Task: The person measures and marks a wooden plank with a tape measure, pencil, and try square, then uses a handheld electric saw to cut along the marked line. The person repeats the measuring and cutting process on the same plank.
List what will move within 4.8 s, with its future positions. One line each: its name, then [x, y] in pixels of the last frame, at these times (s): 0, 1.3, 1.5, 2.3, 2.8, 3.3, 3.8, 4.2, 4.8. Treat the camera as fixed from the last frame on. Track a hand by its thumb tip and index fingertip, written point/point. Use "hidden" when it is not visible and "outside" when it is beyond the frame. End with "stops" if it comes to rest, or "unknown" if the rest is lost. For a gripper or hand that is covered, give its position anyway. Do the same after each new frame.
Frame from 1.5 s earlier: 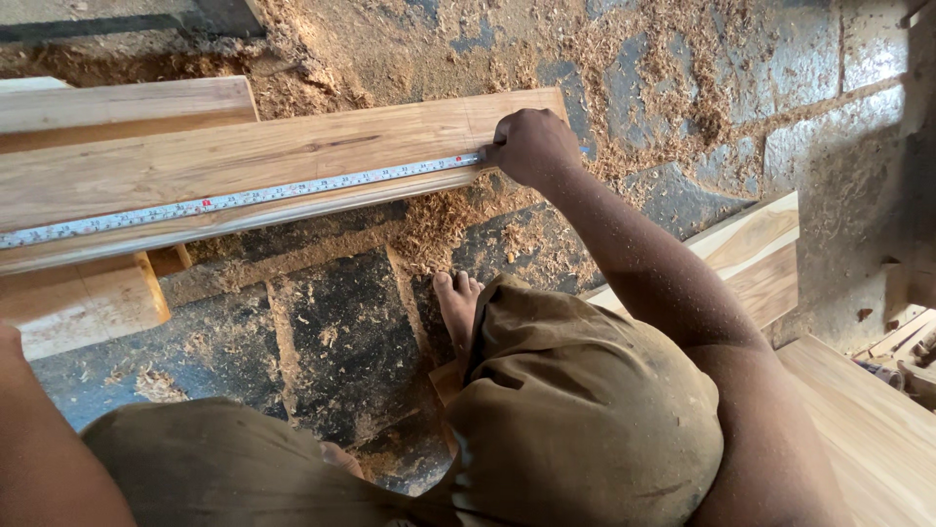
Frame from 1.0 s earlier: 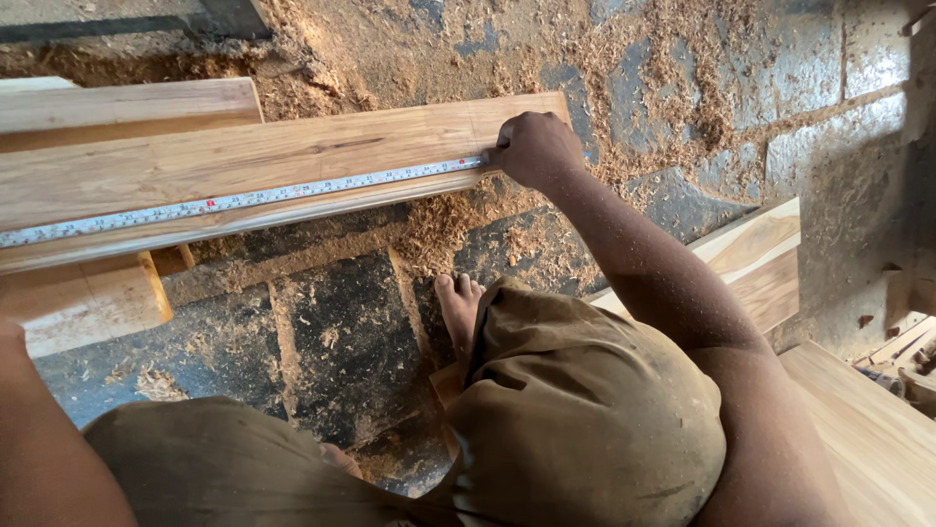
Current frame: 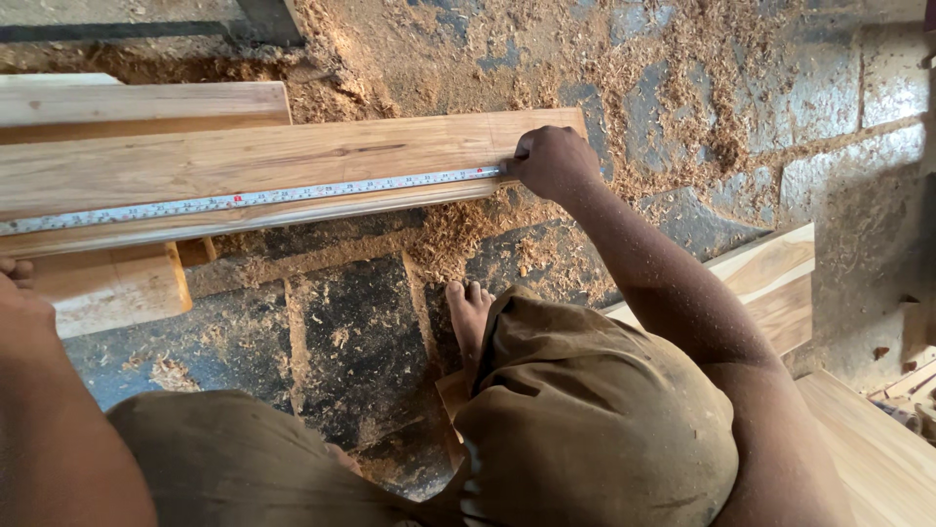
tape measure: [263, 198] [90, 441] [98, 445] [100, 452] hidden hidden hidden hidden hidden
narrow wooden plank: [292, 167] [164, 137] [32, 142] outside outside hidden hidden hidden hidden
turquoise pencil: hidden [86, 198] [82, 204] [122, 188] outside hidden hidden hidden hidden
left hand: outside [179, 229]/[168, 253] [179, 223]/[167, 247] [184, 236]/[191, 211] unknown
right hand: [502, 173]/[521, 169] [524, 103]/[534, 114] [427, 110]/[450, 82] [384, 372]/[389, 337] unknown

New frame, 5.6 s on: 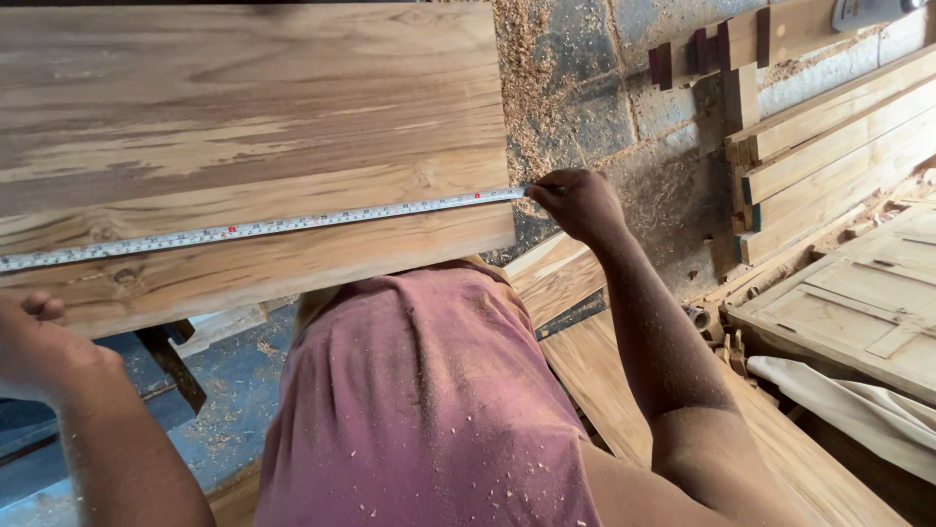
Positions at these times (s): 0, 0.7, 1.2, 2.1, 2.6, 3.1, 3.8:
tape measure: [271, 227] [267, 228] [291, 309] [102, 419] outside stops
turquoise pencil: hidden hidden outside outside hidden hidden [400, 290]
wide wooden plank: [249, 154] [249, 154] [249, 154] [172, 136] [117, 170] [147, 181] [320, 202]
black try square: outside outside outside outside outside [111, 490] [419, 220]
left hand: outside/[8, 309] outside/[8, 310] outside outside unknown
right hand: [529, 192]/[536, 188] [515, 198]/[519, 198] [430, 287]/[428, 298] [501, 184]/[533, 157] [502, 194]/[509, 187] [452, 271]/[466, 216] [441, 285]/[414, 226]

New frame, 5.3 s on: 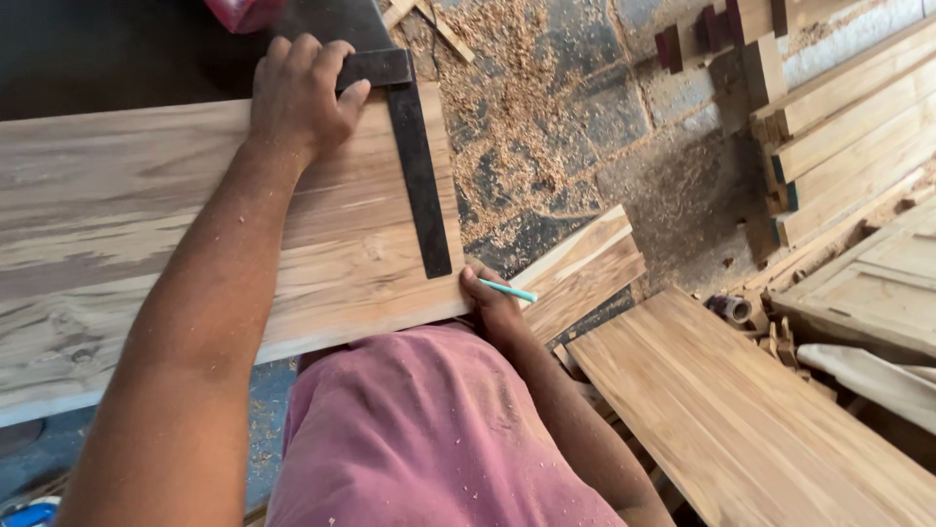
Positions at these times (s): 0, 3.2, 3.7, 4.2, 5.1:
turquoise pencil: [506, 290] [495, 307] [474, 65] [503, 250] [501, 270]
wide wooden plank: [190, 242] [233, 222] stops
black try square: [409, 146] hidden [427, 147] [424, 171] [418, 215]
right hand: [465, 269]/[448, 265] [477, 293]/[470, 270] [440, 87]/[455, 109] [479, 235]/[467, 243] [478, 262]/[465, 250]

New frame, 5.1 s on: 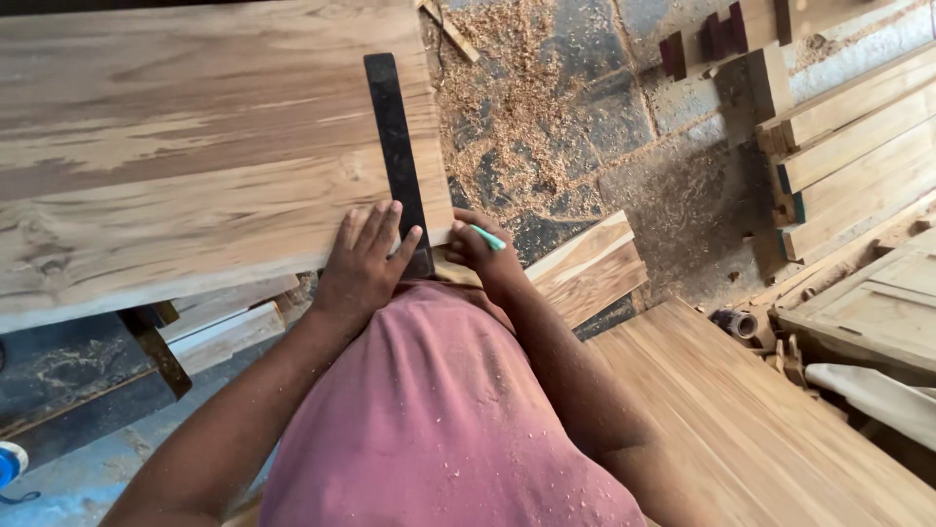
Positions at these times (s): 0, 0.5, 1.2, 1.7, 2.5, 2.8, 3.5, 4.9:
turquoise pencil: [486, 237] [477, 234] [479, 236] [477, 234] [477, 238] [478, 240] [480, 240] [496, 275]
black try square: [398, 164] [423, 160] stops
left hand: [401, 258]/[417, 226] [416, 252]/[431, 214] [418, 263]/[433, 219] [416, 264]/[432, 216] [421, 259]/[431, 216] [420, 254]/[433, 217] [418, 246]/[434, 218] [421, 242]/[433, 214]
right hand: [461, 225]/[450, 216] [450, 228]/[447, 216] [452, 228]/[447, 215] [452, 227]/[447, 214] [451, 230]/[449, 216] [450, 230]/[449, 216] [452, 230]/[450, 216] [472, 247]/[468, 245]

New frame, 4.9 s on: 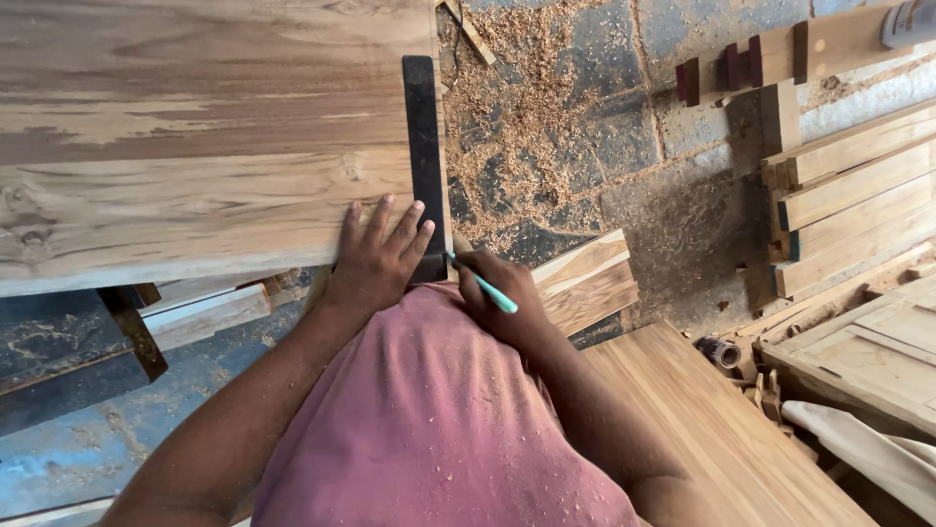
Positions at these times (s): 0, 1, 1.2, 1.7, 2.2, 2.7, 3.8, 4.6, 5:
turquoise pencil: [486, 287] [465, 187] [278, 259] [74, 362] hidden hidden hidden hidden hidden
wide wooden plank: [212, 139] [212, 139] [212, 139] [212, 139] [212, 139] [184, 203] [182, 108] [251, 43] [262, 11]
black try square: [426, 164] [57, 284] outside outside hidden hidden hidden hidden hidden
red handheld electric saw: hidden hidden outside outside outside outside hidden outside [624, 18]
left hand: [414, 248]/[428, 221] [213, 327]/[176, 333] [61, 379]/outside outside [16, 327]/outside [346, 233]/[340, 251] [155, 88]/[125, 175] [233, 42]/[199, 133] [284, 43]/[207, 115]
right hand: [463, 260]/[460, 256] [467, 217]/[463, 229] [296, 291]/[268, 265] [209, 328]/[188, 307] [487, 134]/[485, 128] outside outside outside [656, 42]/[639, 21]

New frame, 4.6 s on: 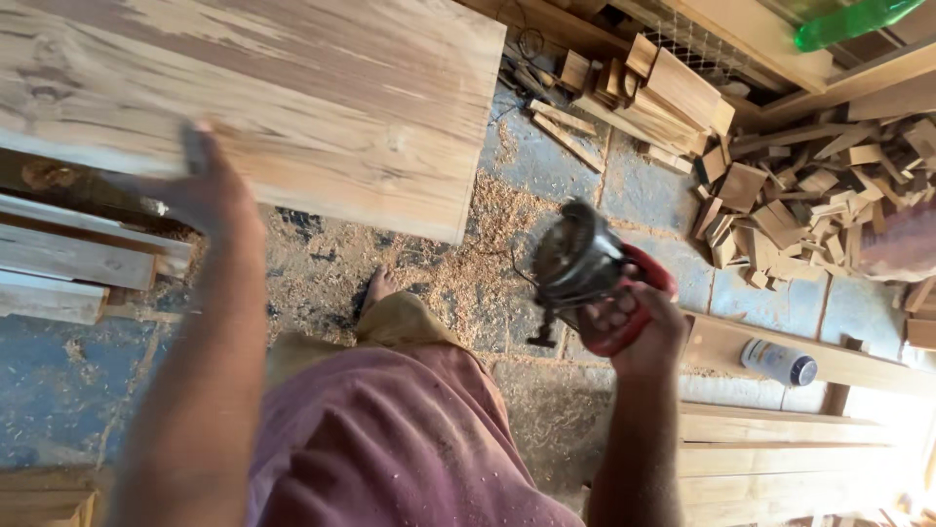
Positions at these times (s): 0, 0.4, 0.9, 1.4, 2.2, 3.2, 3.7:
wide wooden plank: [241, 95] [257, 92] [328, 98] [354, 106] stops
red handheld electric saw: [592, 275] [480, 342] [457, 354] [438, 356] [435, 339] [449, 300] [434, 318]
left hand: [184, 124]/[92, 172] [234, 148]/[106, 168] [253, 151]/[136, 168] [259, 157]/[145, 171] [261, 154]/[148, 174] stops
right hand: [645, 289]/[625, 263] [519, 348]/[516, 321] [502, 334]/[500, 317] [494, 337]/[496, 323] [495, 326]/[496, 319] [509, 294]/[509, 289] [501, 313]/[501, 312]

